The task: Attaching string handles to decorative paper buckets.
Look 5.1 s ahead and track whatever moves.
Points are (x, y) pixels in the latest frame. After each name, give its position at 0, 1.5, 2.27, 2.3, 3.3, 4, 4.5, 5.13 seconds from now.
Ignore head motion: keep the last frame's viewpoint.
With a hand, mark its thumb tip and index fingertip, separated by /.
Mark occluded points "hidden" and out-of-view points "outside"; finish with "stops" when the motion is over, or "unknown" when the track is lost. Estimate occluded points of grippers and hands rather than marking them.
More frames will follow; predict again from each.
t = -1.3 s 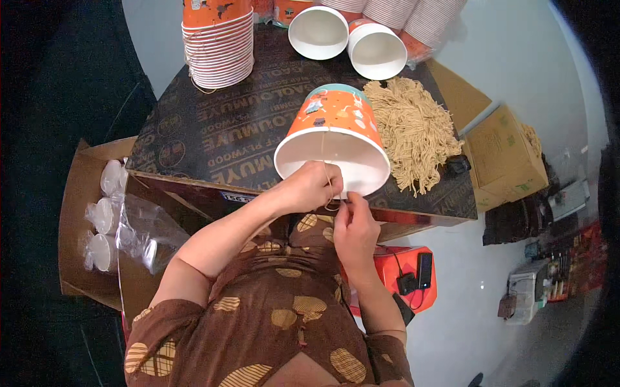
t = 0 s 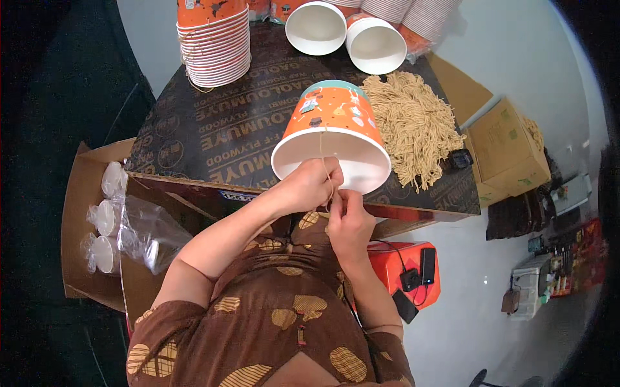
orange printed paper bucket: (331, 137) (327, 135) (327, 134) (328, 134) (325, 133) (323, 136) (308, 131) (285, 169)
tan string: (325, 166) (319, 170) (319, 171) (319, 171) (318, 171) (317, 172) (289, 199) hidden
left hand: (336, 181)/(333, 187) (327, 187)/(323, 186) (322, 188)/(320, 185) (321, 189)/(320, 186) (320, 187)/(319, 186) (318, 171)/(314, 172) (291, 236)/(278, 229) (240, 193)/(253, 125)
right hand: (336, 196)/(342, 194) (335, 194)/(336, 191) (335, 191)/(332, 194) (335, 191)/(332, 194) (333, 196)/(334, 196) (329, 216)/(329, 211) (340, 188)/(352, 188) (328, 204)/(338, 180)

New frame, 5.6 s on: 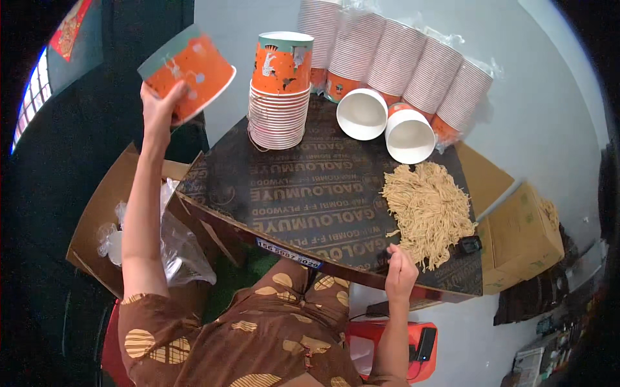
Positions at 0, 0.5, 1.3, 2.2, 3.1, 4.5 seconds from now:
orange printed paper bucket: (188, 75) (255, 16) (283, 55) (282, 67) stops
orange printed paper bucket: (411, 138) (411, 138) (411, 138) (411, 138) (411, 139) (406, 163)
left hand: (185, 81)/(167, 70) (249, 21)/(238, 12) (296, 25)/(288, 4) (352, 107)/(349, 103) (391, 128)/(391, 124) (376, 144)/(385, 125)
right hand: (396, 254)/(392, 249) (391, 254)/(388, 251) (387, 255)/(387, 251) (387, 257)/(386, 253) (381, 259)/(381, 254) (392, 260)/(392, 255)

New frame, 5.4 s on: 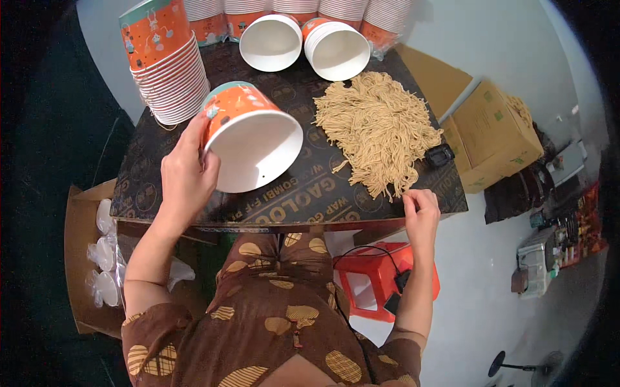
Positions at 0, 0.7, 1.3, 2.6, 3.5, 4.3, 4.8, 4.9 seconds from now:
orange printed paper bucket: (250, 137) (253, 135) (240, 138) (233, 168) (253, 167) (262, 173) stops
left hand: (206, 151)/(202, 111) (213, 160)/(203, 123) (214, 169)/(198, 135) (254, 220)/(255, 208) (262, 210)/(259, 212) (276, 218)/(270, 220) stops
right hand: (408, 196)/(409, 196) (390, 169)/(394, 168) (367, 197)/(368, 198) (316, 224)/(313, 225) (308, 229)/(313, 228) (298, 224)/(301, 229) (293, 222)/(294, 224) (292, 221)/(292, 223)

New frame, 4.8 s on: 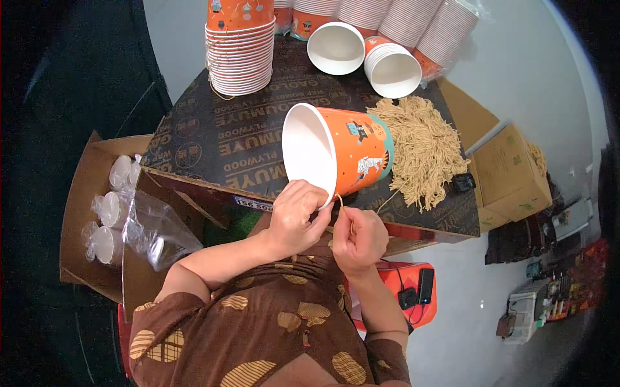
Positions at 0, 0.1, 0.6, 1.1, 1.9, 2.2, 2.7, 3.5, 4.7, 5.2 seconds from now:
orange printed paper bucket: (336, 153) (336, 153) (334, 152) (334, 153) (334, 152) (332, 150) (331, 151) (330, 152) (317, 148) (322, 145)
left hand: (327, 204)/(324, 203) (327, 204)/(325, 203) (325, 204)/(323, 201) (327, 204)/(325, 203) (326, 204)/(323, 202) (325, 204)/(323, 201) (323, 200)/(320, 203) (322, 203)/(320, 204) (329, 202)/(334, 191) (340, 189)/(339, 185)
right hand: (341, 209)/(345, 210) (339, 208)/(344, 209) (340, 210)/(344, 206) (342, 204)/(347, 201) (338, 205)/(342, 201) (333, 206)/(340, 201) (338, 210)/(338, 211) (339, 206)/(338, 208) (349, 197)/(350, 207) (349, 194)/(351, 205)

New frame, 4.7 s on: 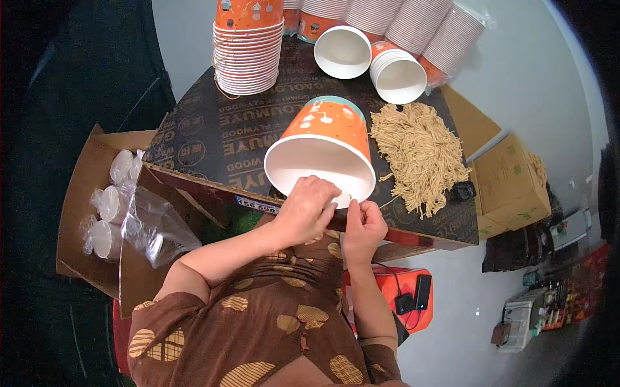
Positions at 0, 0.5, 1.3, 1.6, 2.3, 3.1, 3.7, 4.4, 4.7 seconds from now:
orange printed paper bucket: (322, 152) (326, 149) (329, 141) (329, 142) (337, 145) (341, 144) stops
tan string: (381, 206) (381, 207) (354, 203) (343, 201) (355, 184) (358, 185) (355, 189) stops
left hand: (332, 206)/(337, 195) (343, 193)/(342, 189) (338, 182)/(335, 186) (338, 176)/(335, 181) (347, 181)/(347, 180) (348, 185)/(347, 187) (352, 187)/(347, 191) (357, 186)/(350, 192) (353, 182)/(349, 190)
right hand: (351, 201)/(352, 212) (351, 199)/(352, 210) (355, 183)/(358, 193) (347, 206)/(351, 208) (356, 185)/(356, 178) (359, 186)/(358, 188) (362, 188)/(358, 189) (360, 181)/(355, 182) (361, 195)/(361, 199)

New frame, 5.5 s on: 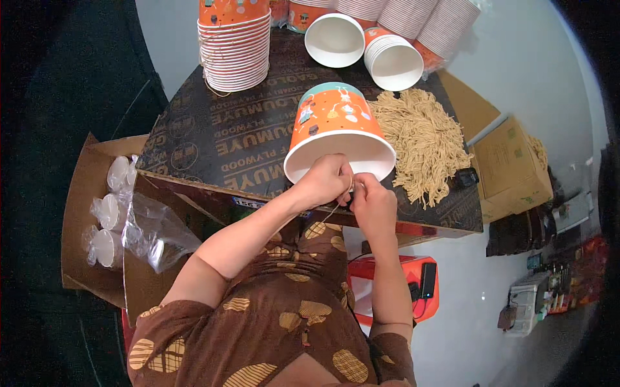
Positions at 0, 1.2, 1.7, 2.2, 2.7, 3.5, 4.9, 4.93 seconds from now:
tan string: (340, 202) (331, 206) (348, 187) (334, 200) (320, 213) (326, 210) (340, 210) (340, 210)
left hand: (348, 178)/(348, 181) (347, 187)/(347, 185) (342, 182)/(345, 177) (339, 183)/(340, 176) (339, 180)/(342, 176) (341, 177)/(340, 179) (351, 185)/(343, 194) (351, 186)/(342, 194)
right hand: (356, 184)/(356, 181) (361, 184)/(360, 177) (356, 185)/(355, 175) (352, 187)/(350, 169) (349, 183)/(349, 178) (356, 199)/(359, 194) (353, 213)/(358, 209) (349, 216)/(357, 211)

